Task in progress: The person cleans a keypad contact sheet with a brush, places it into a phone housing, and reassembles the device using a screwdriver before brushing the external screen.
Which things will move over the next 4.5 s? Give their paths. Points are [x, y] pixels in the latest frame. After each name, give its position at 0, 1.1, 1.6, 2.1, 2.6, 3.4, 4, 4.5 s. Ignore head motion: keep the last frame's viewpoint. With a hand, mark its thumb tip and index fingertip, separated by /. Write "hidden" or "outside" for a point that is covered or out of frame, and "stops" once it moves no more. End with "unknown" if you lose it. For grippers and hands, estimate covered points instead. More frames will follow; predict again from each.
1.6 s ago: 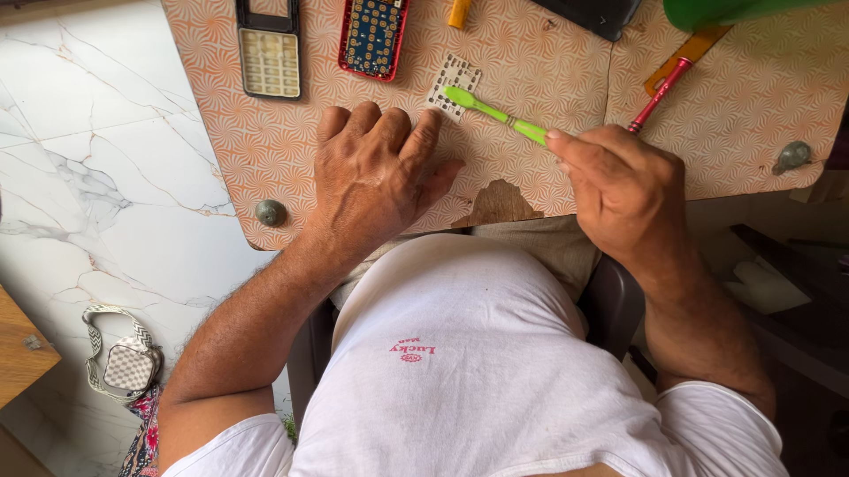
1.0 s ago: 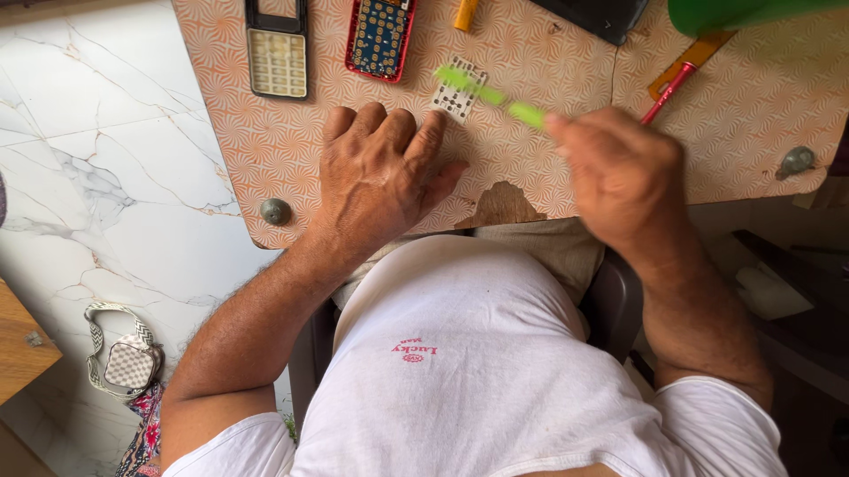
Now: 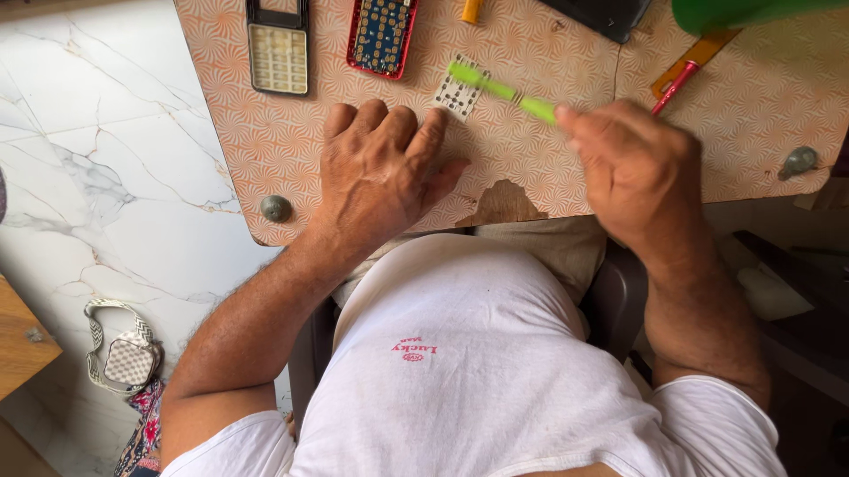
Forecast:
green toothbrush: [531, 103] [547, 92] [531, 113] [525, 135] [551, 115] [528, 110] [502, 123] [528, 129]
right hand: [575, 119]/[563, 111] [593, 113]/[575, 97] [574, 127]/[559, 114] [570, 150]/[554, 143] [589, 137]/[583, 125] [572, 131]/[560, 122] [543, 150]/[535, 132] [575, 148]/[560, 133]

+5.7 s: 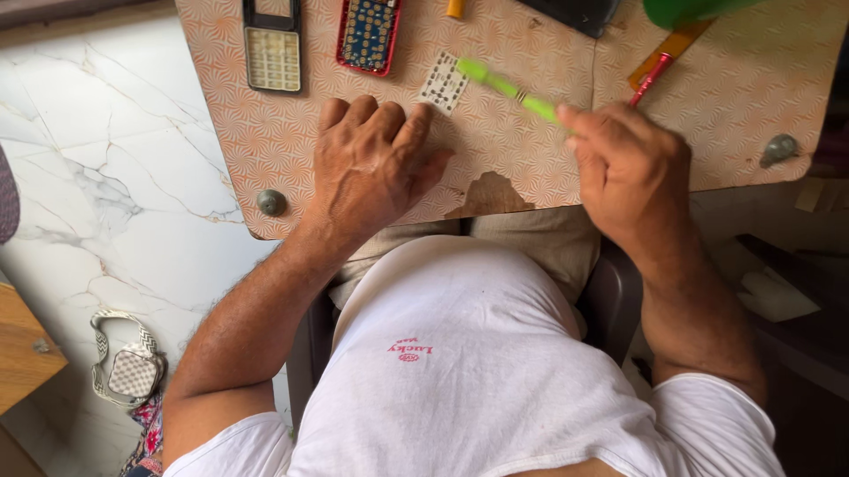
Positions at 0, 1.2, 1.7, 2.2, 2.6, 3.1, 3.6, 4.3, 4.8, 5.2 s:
green toothbrush: [533, 103] [547, 96] [543, 127] [482, 109] [486, 80] [537, 71] [526, 73] [539, 94] [625, 46] [601, 24]
white keypad contact sheet: [444, 82] [436, 108] [437, 100] [440, 107] [443, 96] [451, 86] [446, 81] [441, 76] [451, 77] [455, 73]
left hand: [445, 154]/[424, 107] [432, 141]/[420, 128] [403, 142]/[412, 116] [407, 145]/[410, 130] [407, 143]/[416, 119] [406, 133]/[420, 110] [402, 122]/[413, 102] [402, 110]/[412, 97] [408, 113]/[423, 96] [409, 123]/[422, 94]
right hand: [574, 129]/[564, 110] [581, 124]/[589, 99] [573, 154]/[578, 127] [519, 141]/[522, 121] [521, 118]/[518, 98] [562, 110]/[569, 94] [547, 122]/[557, 101] [546, 123]/[554, 97] [617, 94]/[632, 81] [484, 108]/[500, 104]

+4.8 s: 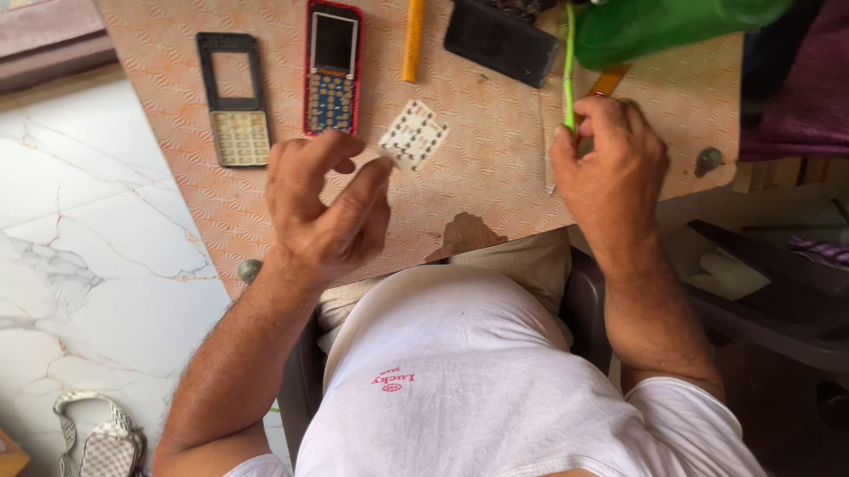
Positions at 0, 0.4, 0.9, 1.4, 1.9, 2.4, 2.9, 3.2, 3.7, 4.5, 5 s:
green toothbrush: [568, 82] [553, 65] stops
white keypad contact sheet: [413, 135] [416, 132] [409, 132] [420, 125] [441, 124] [445, 131] [451, 141] [450, 149] [442, 153] [426, 174] [424, 172]
red phone body with exposed circuit board: [333, 72] [333, 72] [333, 72] [333, 72] [333, 72] [332, 38] [327, 75] [334, 114] [364, 133] [399, 140] [409, 137]
left hand: [376, 171]/[389, 157] [378, 179]/[388, 156] [369, 181]/[383, 156] [356, 172]/[371, 153] [333, 111]/[310, 71] [334, 46]/[318, 10] [341, 75]/[304, 52] [366, 104]/[335, 79] [331, 119]/[365, 89] [382, 183]/[389, 109] [389, 183]/[398, 115]
right hand: [567, 123]/[579, 111] [447, 157]/[463, 157] [437, 149]/[417, 159] [445, 141]/[424, 153] [457, 139]/[448, 150] [461, 149]/[455, 159] [469, 158]/[463, 169] [473, 165]/[470, 168] [475, 157]/[479, 129] [446, 168]/[451, 153] [443, 167]/[451, 154]

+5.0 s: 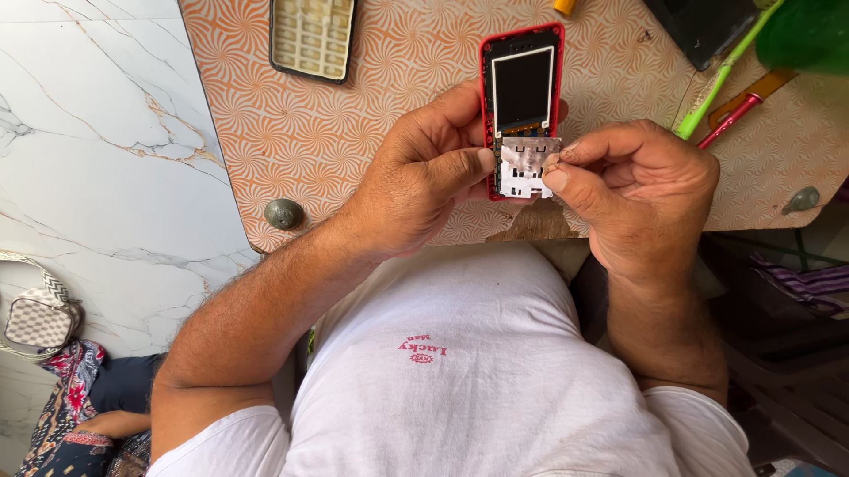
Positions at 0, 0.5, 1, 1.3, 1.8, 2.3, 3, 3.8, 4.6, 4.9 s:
white keypad contact sheet: [529, 167] [532, 222] [549, 200] [546, 190] [554, 181] [549, 172] [542, 173] [536, 179] [533, 222] hidden
red phone body with exposed circuit board: [521, 113] [520, 122] [548, 131] [552, 130] [548, 121] [546, 121] [551, 121] [541, 117] [528, 107] [530, 104]
left hand: [484, 170]/[529, 83] [493, 155]/[536, 95] [496, 163]/[541, 102] [498, 163]/[550, 112] [497, 155]/[540, 104] [517, 147]/[542, 104] [500, 162]/[541, 98] [493, 160]/[534, 98] [488, 151]/[520, 91] [491, 148]/[521, 86]
right hand: [556, 170]/[576, 160] [560, 225]/[580, 205] [576, 202]/[601, 178] [573, 195]/[601, 169] [582, 186]/[613, 163] [576, 177]/[617, 151] [567, 176]/[609, 153] [566, 183]/[600, 165] [549, 222]/[546, 139] [567, 206]/[549, 130]

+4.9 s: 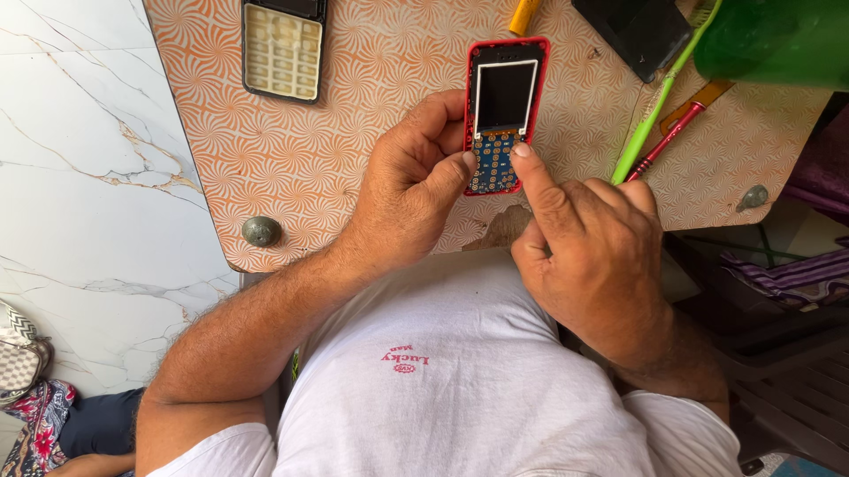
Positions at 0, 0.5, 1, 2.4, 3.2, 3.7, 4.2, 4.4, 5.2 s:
red phone body with exposed circuit board: [503, 118] [492, 115] [435, 77] [502, 112] [503, 104] stops
red precision screwdriver: [662, 143] [662, 143] [662, 143] [589, 232] [569, 211] [573, 214] [571, 211] [572, 211] [578, 215]
left hand: [469, 160]/[493, 100] [458, 160]/[480, 98] [423, 130]/[420, 75] [469, 152]/[492, 92] [473, 144]/[491, 81] stops
right hand: [544, 211]/[521, 141] [533, 215]/[524, 162] [531, 179]/[530, 167] [572, 229]/[584, 203] [549, 198]/[571, 179] [551, 201]/[576, 182] [549, 198]/[574, 179] [551, 197]/[573, 178] [555, 201]/[582, 184]

